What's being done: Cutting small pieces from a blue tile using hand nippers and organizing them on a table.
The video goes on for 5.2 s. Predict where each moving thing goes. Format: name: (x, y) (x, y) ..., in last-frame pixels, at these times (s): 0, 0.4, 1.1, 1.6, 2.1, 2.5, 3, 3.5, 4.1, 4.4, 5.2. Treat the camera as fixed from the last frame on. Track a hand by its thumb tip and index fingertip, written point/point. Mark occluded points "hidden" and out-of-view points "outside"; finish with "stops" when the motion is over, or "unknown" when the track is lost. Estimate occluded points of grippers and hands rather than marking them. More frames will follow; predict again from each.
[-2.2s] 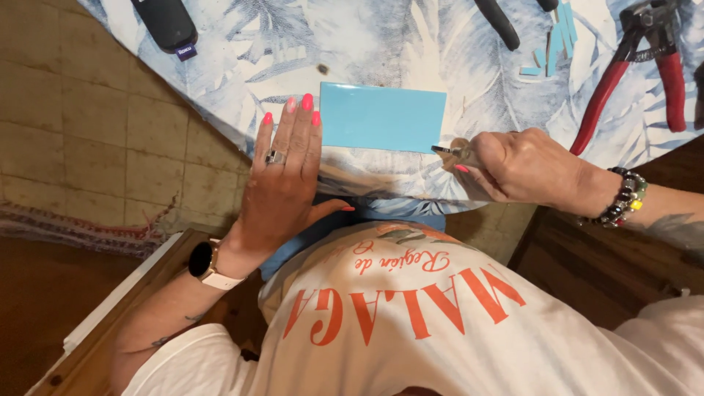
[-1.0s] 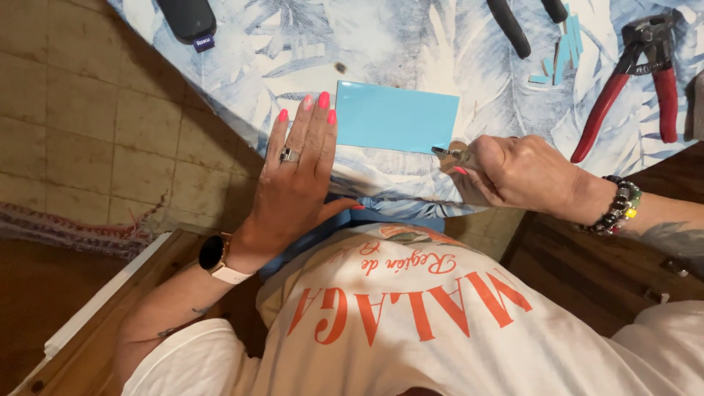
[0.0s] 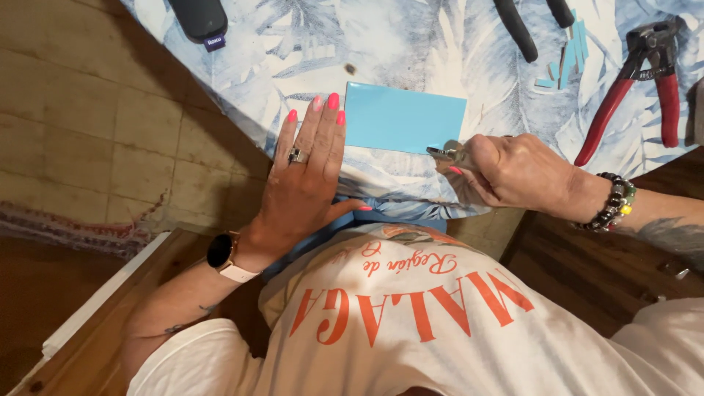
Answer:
glass cutter with translucent handle: (462, 156) (455, 156) (450, 156) (442, 156) (434, 153) (428, 150) (424, 151) (411, 148) (392, 146) (386, 145) (453, 155)
left hand: (371, 207)/(342, 114) (368, 210)/(340, 113) (364, 210)/(339, 115) (364, 209)/(337, 114) (363, 208)/(338, 119) (360, 208)/(335, 120) (357, 212)/(332, 124) (356, 207)/(333, 124) (360, 210)/(334, 123) (361, 210)/(335, 127) (354, 162)/(349, 93)
right hand: (467, 170)/(483, 157) (462, 171)/(476, 156) (456, 170)/(471, 156) (450, 169)/(465, 155) (440, 169)/(456, 155) (438, 168)/(453, 154) (429, 167)/(448, 152) (418, 164)/(436, 150) (403, 159)/(417, 146) (392, 158)/(404, 142) (469, 166)/(489, 155)

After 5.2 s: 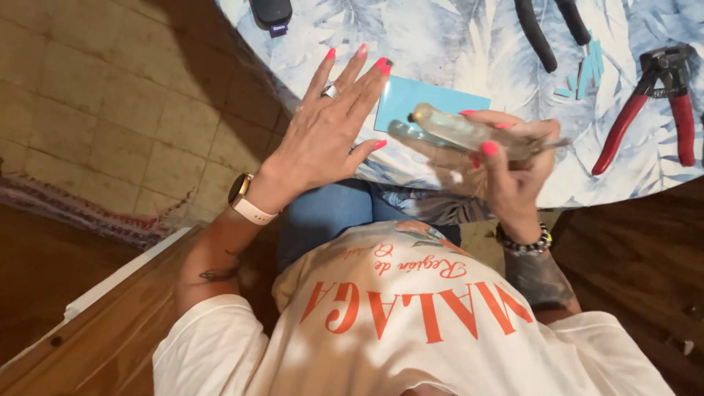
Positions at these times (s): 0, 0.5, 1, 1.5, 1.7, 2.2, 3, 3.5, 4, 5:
large light blue rectangular tile: (431, 105) (431, 105) (431, 105) (431, 105) (441, 112) (480, 116) (489, 102) (426, 76) (410, 58) (428, 64)
glass cutter with translucent handle: (475, 133) (446, 141) (493, 156) (539, 77) outside outside stops
black-handled pliers: (548, 20) (548, 20) (548, 20) (548, 20) (548, 20) outside (574, 124) (525, 149) (502, 145) (490, 144)
left hand: (384, 139)/(389, 72) (376, 126)/(391, 76) (395, 137)/(402, 61) (395, 133)/(407, 56) (415, 140)/(431, 54) (530, 136)/(512, 37) (552, 134)/(570, 64) (349, 35)/(435, 14) (312, 18)/outside (343, 18)/(409, 4)
right hand: (489, 141)/(508, 132) (460, 155)/(474, 146) (510, 167)/(525, 159) (536, 92)/(552, 66) (508, 16)/outside (529, 21)/outside (620, 169)/(595, 178) (575, 184)/(551, 191) (553, 169)/(534, 171) (536, 162)/(519, 163)

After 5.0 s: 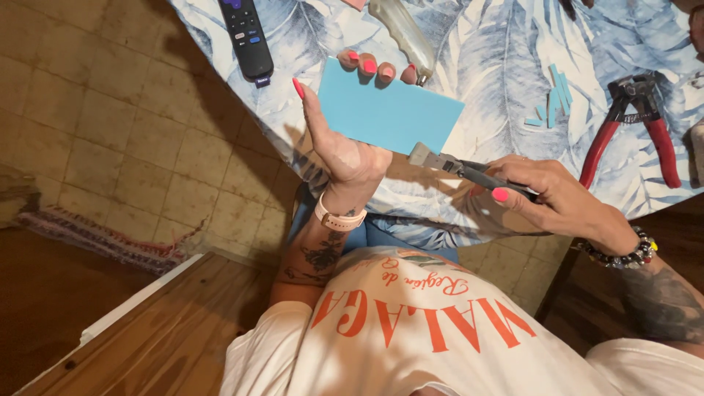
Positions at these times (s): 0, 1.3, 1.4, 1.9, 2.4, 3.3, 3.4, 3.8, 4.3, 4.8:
large light blue rectangular tile: (389, 109) (385, 109) (385, 111) (383, 106) (388, 107) (410, 98) (417, 97) (432, 92) (418, 105) (379, 163)
black-handled pliers: (469, 173) (459, 173) (456, 174) (457, 166) (457, 168) (474, 165) (483, 168) (495, 165) (517, 158) (513, 166)
left hand: (299, 82)/(350, 69) (303, 77)/(357, 74) (303, 79)/(359, 80) (286, 76)/(356, 71) (290, 79)/(363, 69) (346, 68)/(394, 52) (387, 87)/(411, 60) (427, 94)/(405, 81) (438, 109)/(419, 87) (400, 169)/(414, 159)
right hand: (497, 193)/(485, 193) (480, 201)/(483, 179) (473, 200)/(466, 161) (486, 190)/(481, 185) (485, 189)/(483, 192) (498, 194)/(493, 175) (503, 196)/(504, 171) (512, 200)/(533, 203) (532, 193)/(525, 179) (541, 197)/(522, 199)

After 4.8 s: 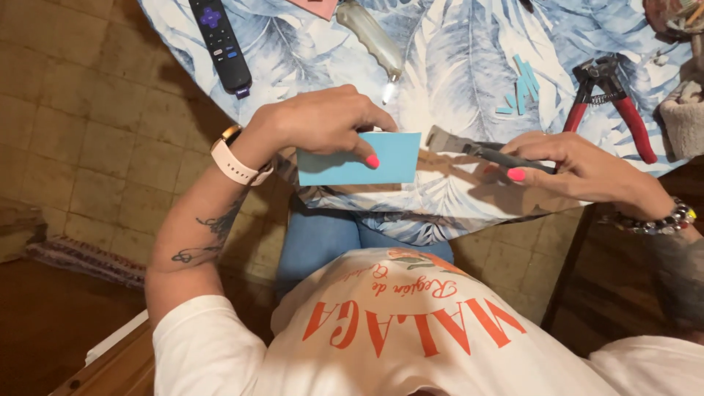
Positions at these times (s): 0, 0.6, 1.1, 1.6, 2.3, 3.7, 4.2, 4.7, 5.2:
large light blue rectangular tile: (357, 161) (365, 170) (366, 170) (365, 170) (367, 170) (348, 139) (346, 140) (352, 138) (355, 138)
black-handled pliers: (484, 152) (468, 161) (466, 162) (462, 161) (463, 162) (447, 163) (445, 162) (447, 170) (459, 171)
left hand: (374, 162)/(387, 152) (387, 175)/(369, 145) (386, 175)/(374, 155) (383, 175)/(377, 159) (385, 175)/(376, 157) (314, 110)/(352, 112) (312, 111)/(350, 118) (311, 110)/(369, 101) (307, 110)/(380, 92)
right hand: (512, 177)/(497, 182) (493, 186)/(500, 186) (492, 187)/(495, 188) (487, 185)/(493, 186) (487, 185)/(490, 187) (476, 192)/(468, 185) (471, 188)/(464, 186) (456, 197)/(461, 177) (486, 196)/(470, 210)

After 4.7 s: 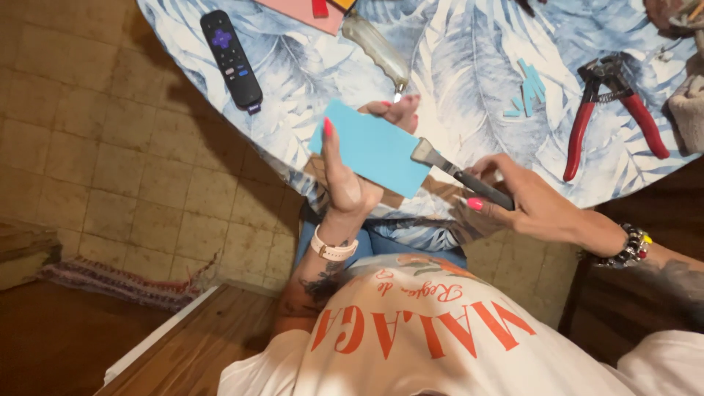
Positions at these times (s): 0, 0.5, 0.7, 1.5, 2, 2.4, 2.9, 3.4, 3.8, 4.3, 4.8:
large light blue rectangular tile: (371, 148) (373, 149) (373, 149) (398, 160) (402, 161) (404, 163) (406, 165) (406, 166) (410, 153) (399, 152) (317, 110)
black-handled pliers: (462, 176) (475, 177) (487, 164) (467, 174) (467, 176) (465, 179) (465, 186) (464, 186) (467, 179) (479, 182) (490, 158)
left hand: (330, 123)/(386, 112) (325, 123)/(395, 103) (326, 124)/(391, 103) (364, 133)/(426, 101) (374, 126)/(438, 118) (373, 129)/(440, 124) (380, 127)/(445, 129) (381, 125)/(447, 128) (388, 107)/(444, 106) (394, 109)/(435, 110) (335, 67)/(306, 75)
right hand: (472, 202)/(476, 182) (503, 200)/(487, 214) (507, 192)/(516, 202) (491, 198)/(493, 204) (483, 199)/(494, 210) (487, 203)/(495, 212) (484, 219)/(478, 212) (481, 218)/(473, 209) (487, 210)/(487, 216) (491, 218)/(502, 218) (501, 193)/(509, 189)

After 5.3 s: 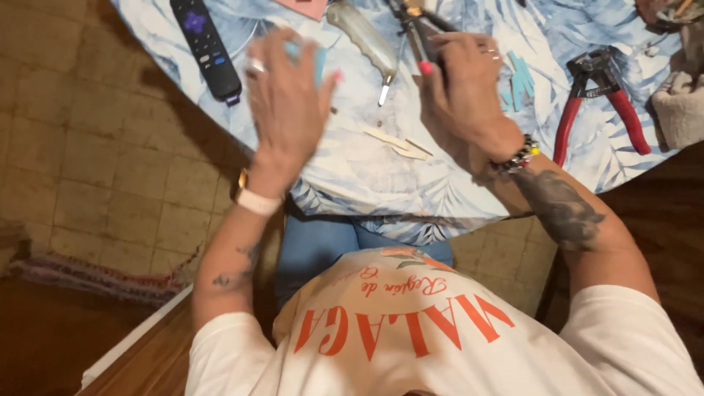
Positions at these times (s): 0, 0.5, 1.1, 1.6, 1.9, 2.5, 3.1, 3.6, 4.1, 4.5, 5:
large light blue rectangular tile: (306, 73) (293, 99) stops
black-handled pliers: (424, 27) (426, 45) stops
red-handled tile nippers: (597, 96) (601, 94) (692, 146) (580, 135) (597, 234) (580, 275) (571, 273) (570, 276) (587, 275) (581, 271) (573, 271)
small blue tile sliver: (419, 146) (426, 151) (437, 161) (458, 192) (505, 219) (545, 257) (541, 256) (533, 260) (545, 241) (545, 247) (540, 243)
left hand: (336, 78)/(318, 54) (418, 143)/(406, 150) (429, 164)/(431, 161) (448, 188)/(451, 189) (504, 215)/(490, 222) (548, 251)/(526, 260) (545, 251)/(524, 259) (532, 254)/(525, 258) (554, 246)/(548, 236) (545, 241)/(539, 238) (541, 238)/(533, 234)
right hand: (432, 65)/(433, 61) (562, 115)/(593, 133) (674, 193)/(653, 221) (557, 162)/(550, 152) (599, 248)/(589, 225) (593, 302)/(581, 270) (592, 302)/(576, 278) (600, 305)/(592, 280) (585, 294)/(583, 274) (584, 298)/(576, 275) (573, 298)/(566, 274)

